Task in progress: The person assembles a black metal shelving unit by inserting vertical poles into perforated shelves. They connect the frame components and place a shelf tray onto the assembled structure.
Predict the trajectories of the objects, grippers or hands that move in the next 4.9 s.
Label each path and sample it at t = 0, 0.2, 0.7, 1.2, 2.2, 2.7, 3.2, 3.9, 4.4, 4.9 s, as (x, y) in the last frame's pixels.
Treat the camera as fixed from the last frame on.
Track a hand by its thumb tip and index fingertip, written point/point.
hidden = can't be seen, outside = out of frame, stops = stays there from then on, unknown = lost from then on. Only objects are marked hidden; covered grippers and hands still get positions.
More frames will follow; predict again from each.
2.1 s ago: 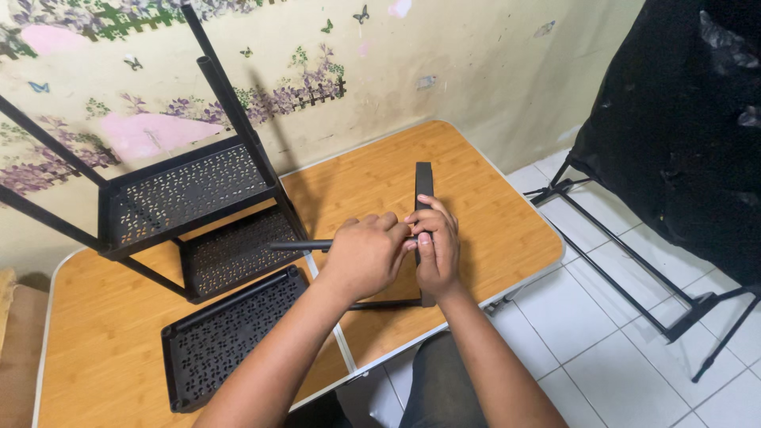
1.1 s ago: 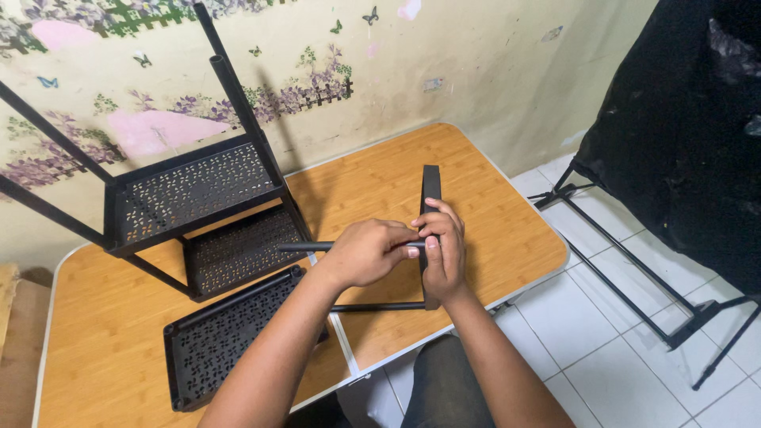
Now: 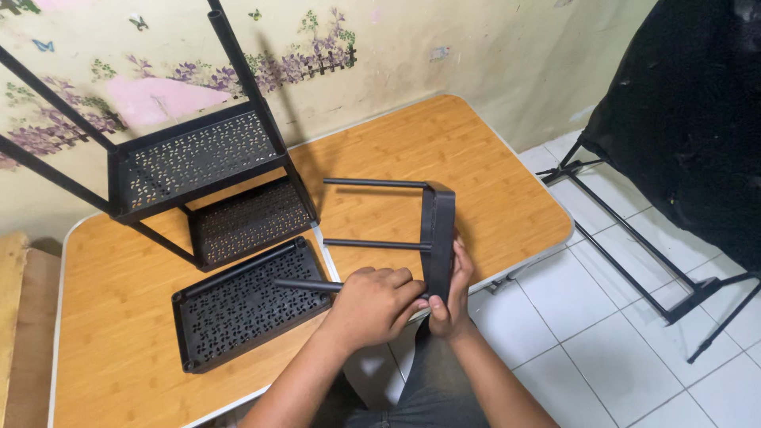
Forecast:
black perforated shelf tray with attached poles: (439, 241) (435, 238) (430, 225) (437, 214) (442, 203) (435, 200) stops
left hand: (427, 308)/(420, 292) (415, 312)/(412, 297) (401, 303)/(401, 291) (403, 285)/(408, 276) (402, 281)/(407, 254) (331, 267)/(326, 238) (261, 287)/(241, 257) (264, 289)/(243, 263) (262, 290)/(240, 265) (256, 286)/(240, 271)
right hand: (433, 295)/(458, 241) (421, 303)/(452, 258) (421, 283)/(463, 249) (427, 265)/(433, 240) (430, 263)/(441, 235) (391, 237)/(395, 211) (292, 279)/(285, 241) (275, 298)/(272, 253) (274, 298)/(270, 251) (278, 286)/(275, 252)

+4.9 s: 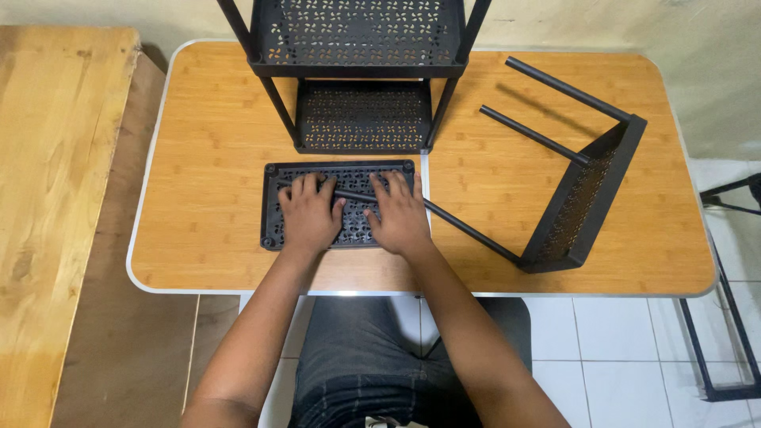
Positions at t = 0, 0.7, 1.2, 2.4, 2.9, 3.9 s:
black pole: (350, 195) (345, 195) (344, 193) (345, 188) (367, 185) (481, 228)
left hand: (343, 201)/(332, 178) (346, 199)/(334, 189) (332, 199)/(327, 185) (331, 194)/(332, 178) (355, 191)/(356, 174) (451, 226)/(457, 212)
right hand: (365, 212)/(375, 174) (377, 202)/(377, 189) (392, 203)/(373, 184) (379, 193)/(377, 179) (465, 192)/(471, 176) (596, 260)/(619, 226)

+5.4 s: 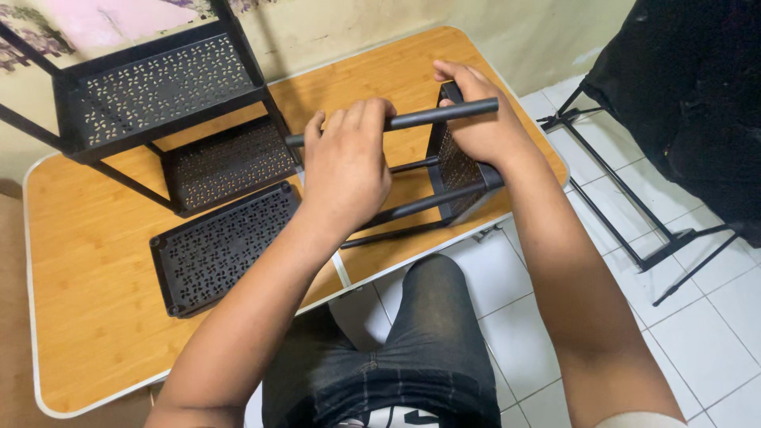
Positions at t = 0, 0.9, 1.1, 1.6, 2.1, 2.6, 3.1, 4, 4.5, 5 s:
black perforated shelf tray with attached poles: (461, 164) (460, 163) (462, 162) (461, 161) (464, 161) (466, 163) (462, 162) (461, 186) (454, 219) (447, 206)
black pole: (392, 122) (363, 103) (365, 102) (368, 107) (375, 105) (382, 104) (374, 93) (375, 129) (365, 172) (357, 195)
left hand: (371, 148)/(386, 113) (351, 125)/(369, 97) (350, 118)/(372, 91) (359, 121)/(376, 100) (367, 119)/(378, 100) (373, 120)/(387, 102) (385, 110)/(393, 84) (412, 141)/(417, 121) (387, 190)/(418, 166) (405, 213)/(436, 191)
right hand: (445, 103)/(440, 63) (442, 108)/(445, 53) (445, 109)/(450, 52) (455, 112)/(448, 64) (459, 108)/(454, 69) (463, 110)/(455, 64) (456, 111)/(467, 44) (460, 153)/(468, 93) (451, 198)/(452, 137) (444, 226)/(451, 159)

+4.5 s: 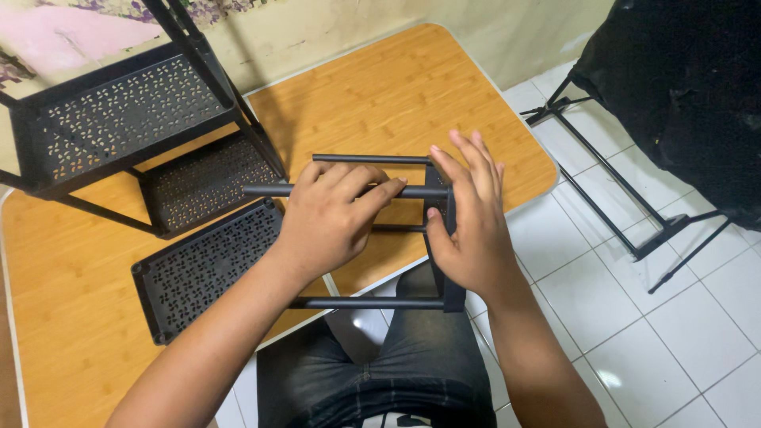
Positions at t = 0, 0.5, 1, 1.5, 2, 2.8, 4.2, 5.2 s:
black perforated shelf tray with attached poles: (444, 232) (435, 219) (433, 217) (432, 217) (432, 218) (430, 222) (433, 226) (439, 226)
black pole: (345, 190) (338, 214) (336, 227) (335, 233) (335, 234) (336, 241) (336, 251) (341, 241)
left hand: (369, 207)/(401, 182) (390, 231)/(421, 207) (388, 243)/(414, 221) (389, 251)/(413, 228) (392, 251)/(413, 230) (391, 259)/(412, 233) (401, 269)/(417, 243) (412, 262)/(413, 242)
right hand: (438, 213)/(434, 150) (432, 242)/(435, 173) (430, 246)/(440, 175) (423, 252)/(435, 183) (426, 251)/(434, 186) (426, 255)/(427, 193) (425, 265)/(421, 208) (423, 260)/(427, 211)

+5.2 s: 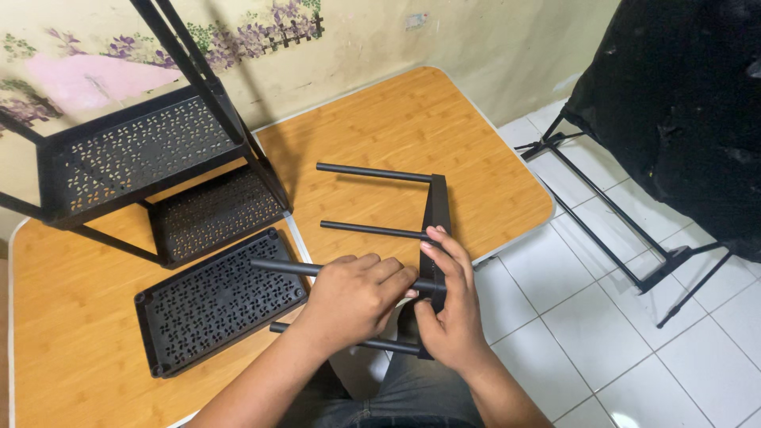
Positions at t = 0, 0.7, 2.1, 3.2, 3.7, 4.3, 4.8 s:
black perforated shelf tray with attached poles: (435, 259) (432, 260) (430, 269) (444, 269) stops
black pole: (340, 275) (339, 282) (336, 288) (354, 280) (352, 284) stops
left hand: (410, 295)/(410, 275) (411, 302)/(409, 284) (416, 310)/(398, 299) (417, 299)/(406, 279) (418, 301)/(404, 285) (419, 303)/(397, 296) (421, 303)/(398, 293)
right hand: (420, 293)/(423, 246) (418, 296)/(419, 252) (411, 298)/(414, 261) (438, 295)/(441, 253) (429, 296)/(435, 256) (432, 307)/(433, 262) (430, 309)/(433, 262)

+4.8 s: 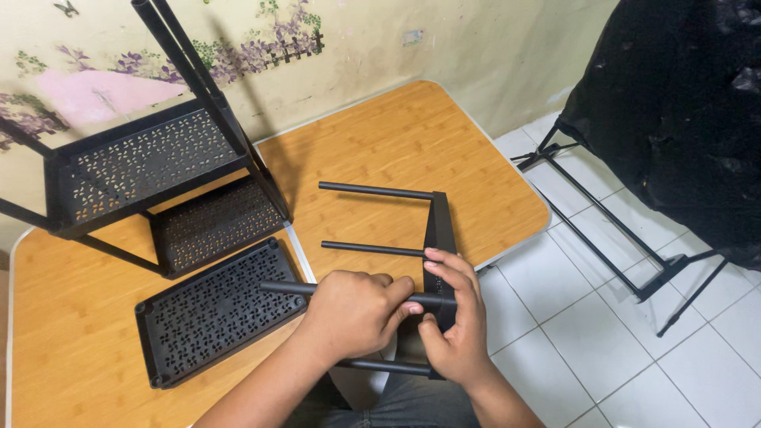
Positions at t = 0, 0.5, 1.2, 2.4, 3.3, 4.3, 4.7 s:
left hand: (417, 308)/(395, 299) (417, 310)/(394, 300) (418, 313)/(401, 298) (402, 308)/(401, 289) (408, 314)/(396, 302) (412, 321)/(407, 310) (415, 320)/(408, 306)
right hand: (426, 314)/(428, 267) (424, 316)/(424, 270) (432, 307)/(431, 265) (419, 306)/(414, 261) (413, 309)/(413, 271) (425, 319)/(421, 284) (427, 319)/(423, 282)

